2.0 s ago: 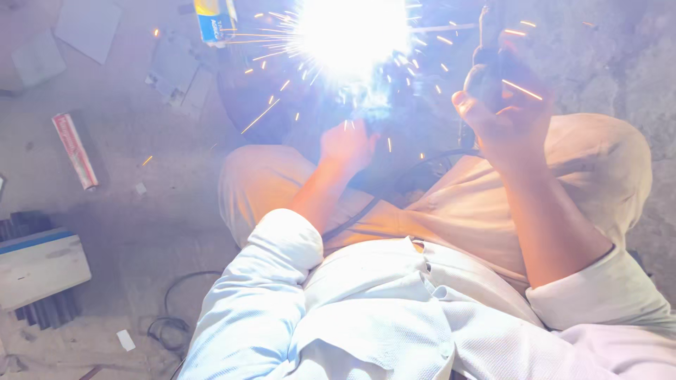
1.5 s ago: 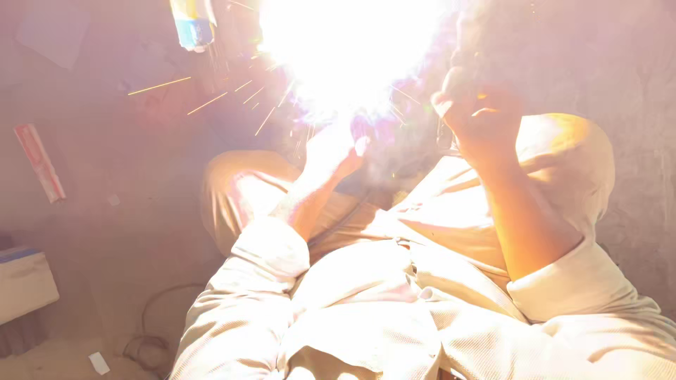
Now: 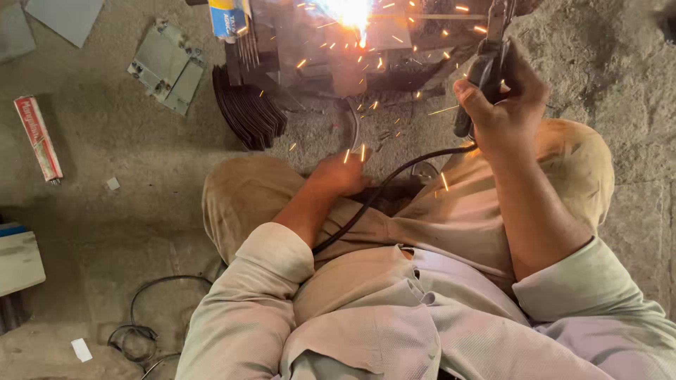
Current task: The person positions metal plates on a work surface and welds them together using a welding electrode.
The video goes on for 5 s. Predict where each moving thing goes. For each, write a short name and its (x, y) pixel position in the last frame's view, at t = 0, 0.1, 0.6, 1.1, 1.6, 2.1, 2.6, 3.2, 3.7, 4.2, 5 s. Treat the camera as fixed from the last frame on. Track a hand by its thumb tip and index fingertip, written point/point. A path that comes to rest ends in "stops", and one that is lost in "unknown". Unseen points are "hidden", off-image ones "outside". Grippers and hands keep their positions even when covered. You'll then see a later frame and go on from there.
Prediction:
black welding electrode holder with rod and cable: (485, 74) (484, 74) (484, 73) (484, 71) (484, 72) (485, 59) (320, 136) (280, 122) (276, 119) (278, 114) (280, 111)
curved steel plate with welded bracket: (354, 26) (353, 27) (355, 27) (356, 26) (357, 25) (359, 17) (360, 9) (361, 6) (368, 1) outside outside
left hand: (372, 184)/(367, 152) (372, 185)/(367, 151) (372, 183)/(367, 151) (374, 181)/(367, 156) (377, 181)/(372, 150) (380, 179)/(378, 147) (406, 159)/(416, 145) (361, 96)/(380, 84) (416, 135)/(421, 103) (418, 149)/(427, 120) (418, 160)/(427, 141)
right hand: (464, 84)/(476, 65) (460, 82)/(475, 63) (461, 83)/(475, 70) (460, 83)/(474, 70) (462, 84)/(474, 69) (464, 76)/(478, 59) (338, 157)/(328, 120) (291, 143)/(273, 106) (291, 140)/(269, 101) (292, 136)/(272, 96) (293, 133)/(266, 91)

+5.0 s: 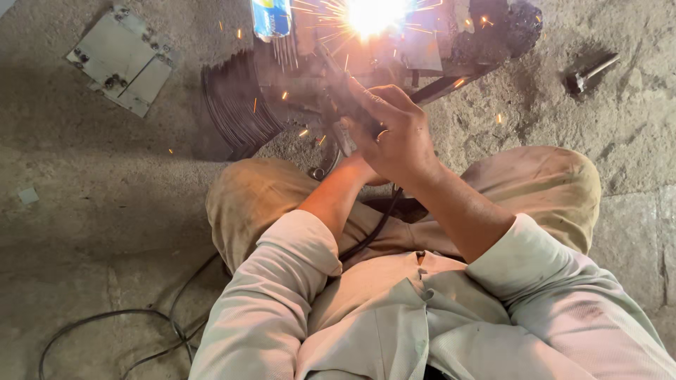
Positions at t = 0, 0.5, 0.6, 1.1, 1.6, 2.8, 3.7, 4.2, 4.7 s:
black welding electrode holder with rod and cable: (349, 98) (345, 96) (343, 95) (341, 118) (342, 113) (342, 110) (347, 103) (472, 74) (445, 67)
curved steel plate with welded bracket: (382, 32) (378, 33) (378, 33) (371, 32) (369, 34) (366, 35) (331, 37) (313, 39) (306, 54)
left hand: (410, 169)/(412, 155) (408, 170)/(412, 155) (406, 169)/(410, 153) (389, 135)/(389, 118) (388, 131)/(387, 112) (379, 128)/(370, 109) (379, 158)/(376, 135) (313, 113)/(329, 113) (245, 114)/(265, 133)
right hand: (349, 122)/(348, 76) (347, 122)/(348, 75) (347, 122)/(347, 76) (347, 144)/(350, 103) (347, 140)/(349, 99) (347, 136)/(350, 95) (355, 125)/(357, 101) (497, 56)/(477, 47) (437, 79)/(453, 47)

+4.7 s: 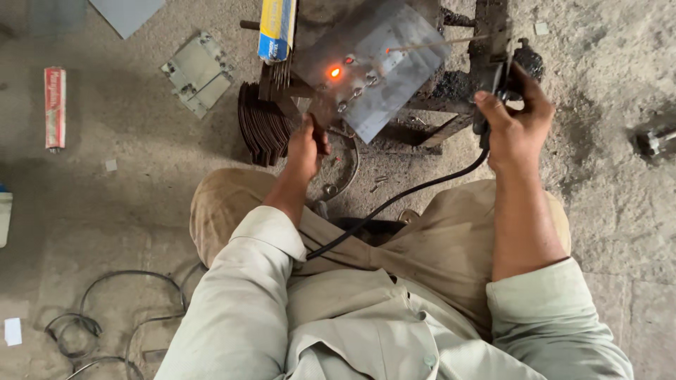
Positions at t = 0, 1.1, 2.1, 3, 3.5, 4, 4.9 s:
black welding electrode holder with rod and cable: (493, 87) (466, 81) (464, 83) (463, 86) (462, 86) (463, 86) (594, 224)
left hand: (306, 114)/(321, 133) (311, 135)/(299, 133) (298, 122)/(300, 121) (300, 122)/(297, 114) (300, 121)/(297, 117) (300, 120)/(297, 113) (287, 101)/(297, 107)
right hand: (482, 99)/(507, 67) (454, 97)/(468, 77) (457, 92)/(480, 69) (457, 97)/(471, 72) (455, 98)/(470, 80) (454, 100)/(469, 72) (626, 211)/(588, 200)

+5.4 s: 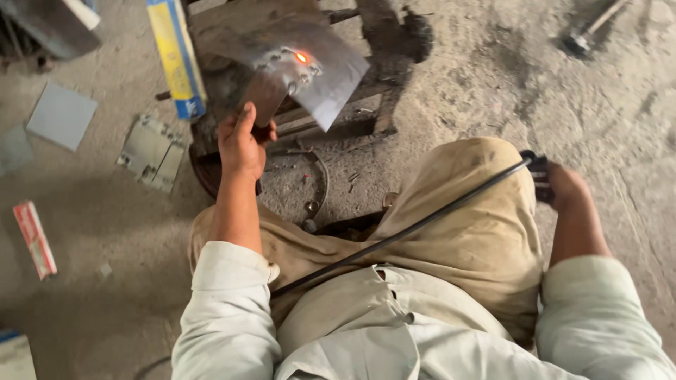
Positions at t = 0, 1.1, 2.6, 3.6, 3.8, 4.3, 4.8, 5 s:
black welding electrode holder with rod and cable: (539, 174) outside stops
curved steel plate with welded bracket: (290, 63) outside outside hidden hidden hidden hidden hidden
left hand: (247, 107)/(260, 111) (553, 112)/(549, 121) (496, 158)/(472, 171) (561, 37)/(579, 45) (554, 46)/(561, 47) (286, 174)/(289, 177) (315, 161)/(304, 169) (309, 165)/(295, 167)
right hand: (540, 162)/(530, 165) outside outside (652, 82)/(648, 17) (569, 106)/(565, 76) (586, 115)/(580, 96) (561, 106)/(555, 89) (564, 115)/(555, 99)

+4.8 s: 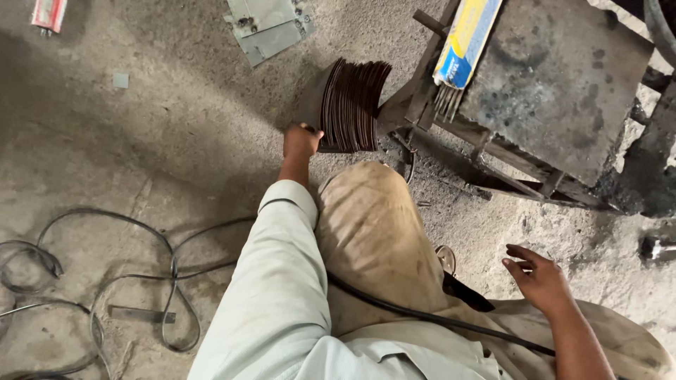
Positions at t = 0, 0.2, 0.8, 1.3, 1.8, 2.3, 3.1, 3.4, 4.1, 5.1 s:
curved bluish steel plate with rust spots: (315, 103) (317, 103) (298, 98) outside (638, 154) (567, 169) stops
small bent grey metal bracket: hidden hidden hidden hidden hidden hidden hidden outside outside (510, 171)
left hand: (322, 132)/(308, 128) (317, 131)/(303, 120) (273, 122)/(271, 118) (488, 89)/(515, 84) (507, 144)/(533, 141) (495, 147)/(521, 143) (525, 166)/(538, 159) (530, 177)/(545, 169) (550, 200)/(561, 188) (489, 177)/(486, 172)
right hand: (504, 263)/(509, 248) (499, 268)/(502, 253) (498, 278)/(500, 261) (493, 272)/(497, 247) (492, 278)/(495, 250) (492, 280)/(495, 251) outside outside outside (635, 330)/(670, 336)

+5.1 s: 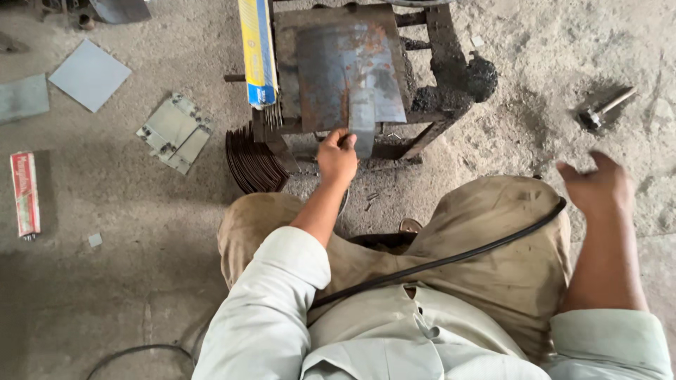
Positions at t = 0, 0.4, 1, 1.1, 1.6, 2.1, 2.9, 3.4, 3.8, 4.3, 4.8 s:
black welding electrode holder with rod and cable: hidden hidden (597, 109) (583, 103) (458, 112) (439, 120) (438, 122) (435, 124) (432, 127) (431, 128) (423, 131)
small bent grey metal bracket: (361, 121) (352, 121) (348, 123) (348, 125) stops
left hand: (354, 135)/(353, 133) (347, 135)/(344, 132) (345, 140)/(339, 134) (345, 140)/(340, 134) (344, 140)/(338, 135) (342, 143)/(339, 137) (341, 143)/(337, 137) (341, 144)/(338, 137) (341, 145)/(338, 139) (341, 145)/(338, 139) (343, 151)/(341, 141)
right hand: (551, 165)/(585, 150) (552, 185)/(534, 196) (610, 114)/(621, 90) (606, 100)/(602, 75) (447, 119)/(466, 102) (414, 138)/(446, 111) (413, 140)/(442, 111) (410, 145)/(441, 110) (406, 148)/(438, 107) (406, 149)/(438, 109) (399, 156)/(430, 108)

